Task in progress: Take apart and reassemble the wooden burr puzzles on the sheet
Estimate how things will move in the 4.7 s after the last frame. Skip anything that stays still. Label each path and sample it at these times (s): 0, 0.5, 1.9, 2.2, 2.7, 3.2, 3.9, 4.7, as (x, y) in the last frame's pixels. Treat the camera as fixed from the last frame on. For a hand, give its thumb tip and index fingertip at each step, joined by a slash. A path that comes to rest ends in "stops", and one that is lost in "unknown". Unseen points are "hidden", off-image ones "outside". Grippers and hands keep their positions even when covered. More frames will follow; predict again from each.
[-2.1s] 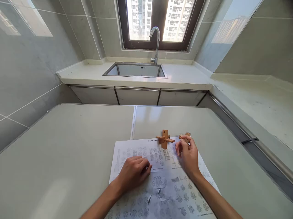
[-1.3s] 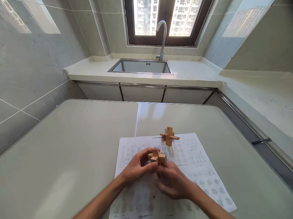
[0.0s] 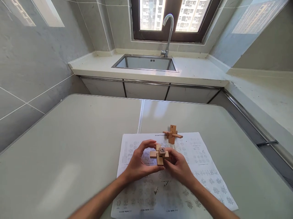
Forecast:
light notched wooden block: (160, 158) (160, 159) (158, 156) (159, 157) (145, 143) (139, 139) stops
light notched wooden block: (157, 155) (157, 154) (156, 152) (157, 150) (160, 148) (159, 148) (157, 150) (165, 154)
light notched wooden block with number mark: (162, 152) (163, 153) (157, 148) (160, 148) (164, 146) (163, 146) (159, 147) (161, 154)
left hand: (164, 170)/(156, 143) (164, 169)/(156, 144) (162, 164)/(157, 145) (161, 165)/(159, 147) (147, 147)/(146, 136) (139, 143)/(143, 134) (157, 154)/(158, 151) (156, 157)/(160, 155)
right hand: (160, 158)/(160, 156) (161, 157)/(160, 157) (163, 153)/(159, 148) (164, 153)/(160, 147) (167, 148)/(163, 143) (167, 150)/(162, 144) (161, 155)/(158, 152) (168, 158)/(164, 167)

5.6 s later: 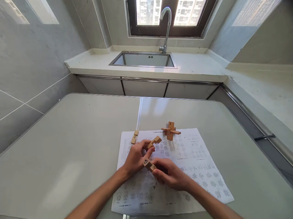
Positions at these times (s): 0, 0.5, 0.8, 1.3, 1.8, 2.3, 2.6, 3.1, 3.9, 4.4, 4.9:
light notched wooden block: (154, 142) (149, 148) (151, 151) (153, 153) (142, 147) (133, 142) stops
light notched wooden block with number mark: (150, 165) (163, 146) (160, 149) (156, 151) (141, 138) (137, 136) stops
brown wooden plank with oval slot: (171, 131) (171, 131) (171, 131) (171, 131) (171, 131) (171, 131) (171, 131) (171, 131) (171, 130) (169, 132) (166, 146)
brown notched wooden plank with number mark: (171, 129) (171, 129) (171, 129) (171, 129) (171, 129) (171, 129) (171, 129) (171, 129) (171, 126) (170, 130) (168, 146)
brown notched wooden plank: (170, 132) (170, 132) (170, 132) (170, 132) (170, 132) (170, 132) (170, 132) (170, 132) (169, 131) (168, 134) (169, 144)
left hand: (153, 148)/(154, 146) (151, 150)/(153, 143) (153, 157)/(155, 144) (156, 155)/(160, 146) (143, 144)/(147, 139) (149, 152)/(158, 151) (158, 169)/(161, 174) (160, 167)/(161, 171) (160, 167)/(163, 170) (161, 166)/(163, 170) (158, 161)/(160, 161)
right hand: (154, 171)/(154, 174) (162, 150)/(171, 157) (160, 152)/(167, 158) (162, 149)/(159, 150) (162, 150)/(160, 151) (162, 148)/(161, 151) (164, 145)/(163, 149) (171, 138)/(169, 137) (176, 136)/(175, 128) (178, 136)/(178, 139) (173, 139)/(180, 147)

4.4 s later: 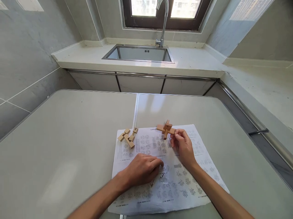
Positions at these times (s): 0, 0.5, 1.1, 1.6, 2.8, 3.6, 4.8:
brown wooden plank with oval slot: (167, 130) (164, 144) (154, 152) (153, 151) (154, 154) (167, 142) (156, 140)
brown notched wooden plank with number mark: (167, 128) (165, 144) (156, 150) (155, 150) (156, 152) (156, 152) (152, 151)
brown notched wooden plank: (166, 132) (166, 142) (158, 150) (156, 149) (158, 152) (158, 153) (154, 147)
left hand: (158, 165)/(160, 168) (155, 160)/(157, 160) (164, 169)/(153, 138) (159, 162)/(154, 139) (159, 165)/(154, 142) (160, 164)/(154, 140) (149, 146)/(158, 145)
right hand: (175, 133)/(175, 136) (170, 137)/(178, 145) (163, 145)/(160, 146) (161, 145)/(158, 145) (161, 147)/(158, 148) (172, 139)/(169, 139) (162, 147)/(159, 145)

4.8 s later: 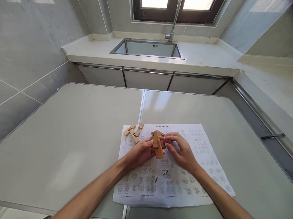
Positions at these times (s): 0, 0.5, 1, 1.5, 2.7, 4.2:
brown wooden plank with oval slot: (162, 136) (160, 135) (162, 136) (163, 136) (169, 145) (166, 149)
brown notched wooden plank with number mark: (158, 146) (156, 147) (156, 147) (155, 147) (150, 137) hidden
brown notched wooden plank: (159, 142) (163, 144) (165, 146) (165, 145) (161, 142) (165, 143)
left hand: (155, 141)/(164, 140) (157, 145)/(165, 143) (158, 146)/(165, 144) (156, 145)/(165, 142) (151, 137)/(155, 136) (168, 151)/(171, 138)
right hand: (168, 143)/(165, 141) (162, 151)/(159, 140) (163, 149)/(159, 142) (164, 149)/(158, 141) (167, 150)/(162, 140) (166, 138)/(162, 135)

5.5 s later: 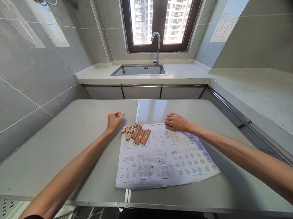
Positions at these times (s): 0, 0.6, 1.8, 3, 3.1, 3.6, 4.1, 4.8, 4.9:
light notched wooden block: (128, 134) (128, 134) (128, 134) (128, 134) (128, 134) (128, 136) (126, 132) (146, 138) (149, 139)
left hand: (124, 114)/(121, 120) (116, 114)/(105, 120) (119, 115)/(116, 118) unknown
right hand: (165, 124)/(170, 128) (166, 126)/(175, 133) (149, 125)/(158, 131) (147, 114)/(154, 118) (147, 113)/(153, 118) (152, 125)/(159, 132) (168, 126)/(177, 132) stops

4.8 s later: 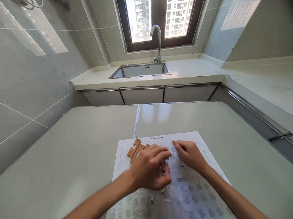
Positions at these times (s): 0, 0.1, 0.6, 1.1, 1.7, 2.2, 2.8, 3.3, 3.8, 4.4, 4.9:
light notched wooden block: (144, 160) (148, 161) (171, 174) (171, 170) (171, 170) (171, 170) (170, 171) (159, 150) (159, 155) (162, 164) (167, 158)
light notched wooden block with number mark: hidden hidden (175, 164) (175, 164) (181, 157) (177, 156) (177, 157) (186, 153) (181, 155) (180, 163) (179, 156)
left hand: (162, 168)/(171, 157) (175, 178)/(181, 167) (178, 187)/(178, 152) (166, 174)/(166, 152) (165, 172)/(161, 145) (160, 168)/(163, 150) (173, 185)/(175, 171) (152, 152)/(160, 148) (156, 148)/(162, 151) (161, 153)/(170, 157) (162, 157)/(163, 161)
right hand: (173, 142)/(185, 152) (174, 141)/(185, 151) (177, 154)/(180, 154) (177, 171)/(171, 152) (186, 162)/(176, 145) (179, 162)/(173, 146) (179, 161)/(172, 146) (183, 151)/(180, 151) (183, 150)/(178, 149) (184, 153)/(179, 159) (184, 155)/(179, 157)

